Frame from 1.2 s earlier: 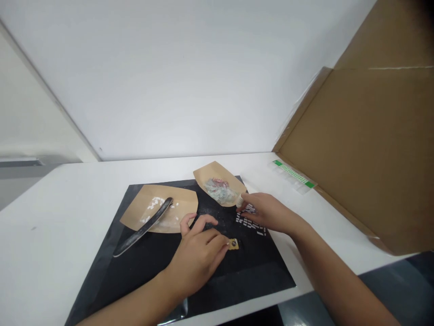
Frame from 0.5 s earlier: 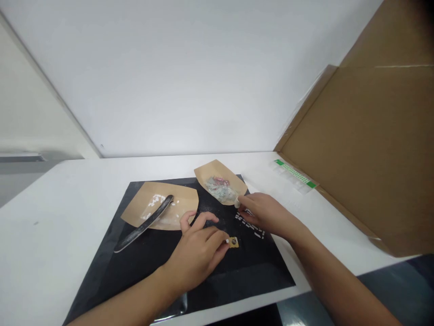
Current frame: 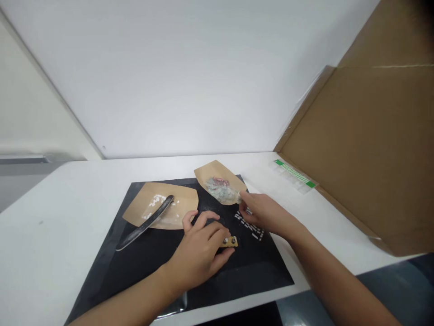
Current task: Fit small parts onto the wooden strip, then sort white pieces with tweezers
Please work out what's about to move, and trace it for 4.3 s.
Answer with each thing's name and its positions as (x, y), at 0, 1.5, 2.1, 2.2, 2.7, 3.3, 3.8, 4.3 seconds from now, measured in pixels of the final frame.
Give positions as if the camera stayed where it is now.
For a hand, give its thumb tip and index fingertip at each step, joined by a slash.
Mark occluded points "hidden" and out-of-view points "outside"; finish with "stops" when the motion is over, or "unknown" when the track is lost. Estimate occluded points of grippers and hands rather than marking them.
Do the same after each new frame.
left hand: (232, 246)/(232, 237) (232, 242)/(235, 227) (230, 242)/(230, 238) stops
right hand: (245, 210)/(243, 208) (243, 240)/(241, 231) (243, 239)/(239, 232) (243, 239)/(240, 233) (242, 240)/(242, 235) (242, 239)/(245, 233) (238, 239)/(244, 228) (235, 241)/(240, 227)

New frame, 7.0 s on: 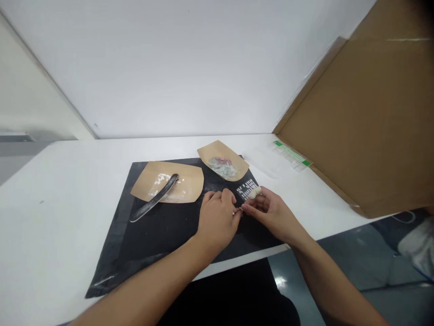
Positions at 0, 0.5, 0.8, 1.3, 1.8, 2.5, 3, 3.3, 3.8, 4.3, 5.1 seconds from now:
left hand: (238, 209)/(235, 204) (238, 209)/(235, 204) (238, 209)/(235, 204) (238, 210)/(236, 204) (238, 210)/(235, 205) (238, 210)/(235, 204) (238, 210)/(235, 204) (237, 210)/(236, 204) (234, 209)/(237, 205) (235, 211)/(237, 208) (235, 216)/(233, 215)
right hand: (242, 205)/(249, 201) (243, 206)/(249, 199) (243, 205)/(248, 199) (240, 206)/(246, 198) (238, 208)/(245, 202) (242, 204)/(249, 202) (239, 210)/(245, 203) (240, 210)/(245, 204) (239, 209)/(244, 206) (237, 209)/(239, 206) (240, 212)/(238, 203)

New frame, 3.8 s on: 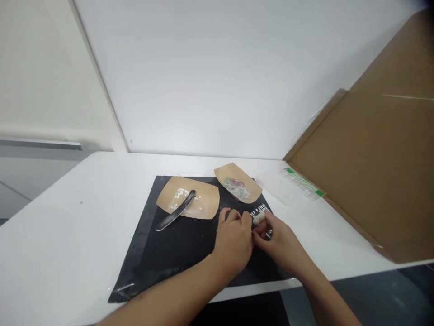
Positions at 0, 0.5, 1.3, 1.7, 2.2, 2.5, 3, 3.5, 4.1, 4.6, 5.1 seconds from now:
small shiny metal part: hidden hidden (252, 234) (256, 233) (261, 213) (240, 197) (239, 203) (244, 203) (238, 205) (239, 208) (243, 205)
tiny white piece: hidden hidden (246, 234) (254, 232) (260, 214) (232, 197) (231, 203) (239, 202) (236, 203) (237, 206) (238, 199)
left hand: (249, 232)/(252, 228) (249, 234)/(252, 231) (249, 239)/(247, 238) (256, 233)/(257, 233) (264, 214)/(268, 215) (237, 195)/(237, 195) (233, 202)/(233, 203) (230, 202)/(236, 198) (232, 201)/(234, 204) (231, 204)/(236, 208) (231, 204)/(241, 199)
right hand: (253, 232)/(259, 230) (252, 232)/(253, 229) (254, 236)/(252, 226) (255, 236)/(254, 225) (258, 227)/(260, 206) (236, 203)/(237, 203) (242, 204)/(242, 213) (246, 202)/(244, 212) (240, 206)/(241, 213) (241, 208)/(243, 216) (246, 204)/(242, 210)

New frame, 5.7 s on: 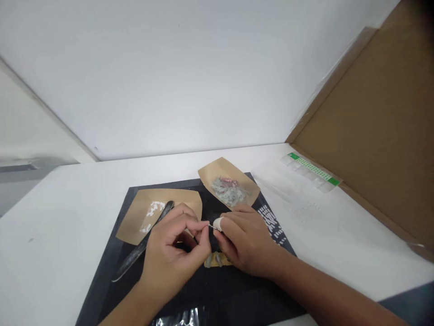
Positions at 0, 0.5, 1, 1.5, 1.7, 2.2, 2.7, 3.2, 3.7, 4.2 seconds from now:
small shiny metal part: (216, 229) (211, 236) (213, 234) (211, 236) (215, 231) (215, 232) (217, 234) (216, 230) (214, 228) (212, 226)
tiny white piece: (208, 224) (205, 232) (204, 235) (204, 239) (207, 231) (209, 230) (213, 234) (213, 229) hidden hidden
left hand: (206, 230)/(209, 235) (204, 232)/(196, 248) (206, 241)/(192, 249) (209, 233)/(193, 250) (209, 228)/(199, 247) (207, 226)/(206, 241) (209, 238)/(212, 238) (206, 237)/(217, 234) (206, 231)/(210, 239) (207, 229)/(211, 236)

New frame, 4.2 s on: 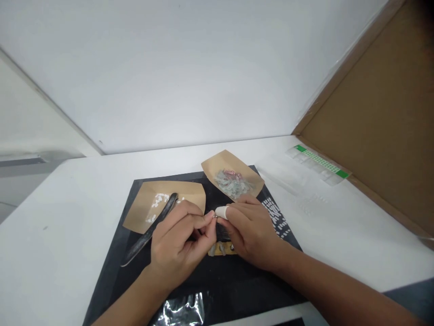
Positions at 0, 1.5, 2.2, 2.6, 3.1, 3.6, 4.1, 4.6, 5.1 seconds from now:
small shiny metal part: (216, 216) (216, 226) (219, 216) (221, 217) (220, 217) (220, 219) (217, 223) hidden hidden
left hand: (211, 220)/(215, 225) (209, 225)/(209, 239) (210, 220)/(219, 215) (211, 224)/(217, 216) (209, 222)/(219, 214) (210, 220)/(215, 218) stops
right hand: (221, 216)/(227, 230) (215, 233)/(219, 237) (222, 216)/(223, 218) (223, 218)/(230, 219) (222, 218)/(228, 221) (219, 220)/(232, 228) (219, 222)/(232, 231) (217, 222)/(225, 222) (218, 222)/(226, 220)

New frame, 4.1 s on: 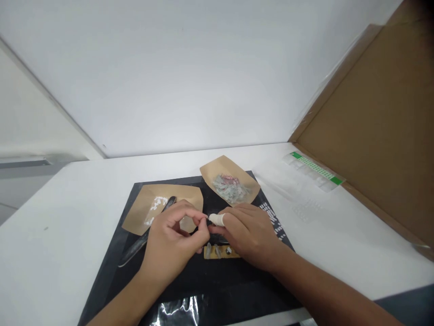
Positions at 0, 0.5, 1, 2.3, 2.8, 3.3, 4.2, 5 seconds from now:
left hand: (207, 223)/(208, 221) (206, 217)/(207, 222) (208, 219)/(210, 220) (208, 220)/(205, 227) (209, 220)/(211, 219) (212, 224)/(214, 221) (210, 224)/(217, 217) (209, 224)/(215, 220)
right hand: (214, 224)/(227, 233) (212, 223)/(220, 225) (214, 223)/(221, 223) (211, 224)/(213, 230) (214, 222)/(217, 229) (218, 219)/(220, 229) (222, 216)/(225, 223) (218, 218)/(222, 224)

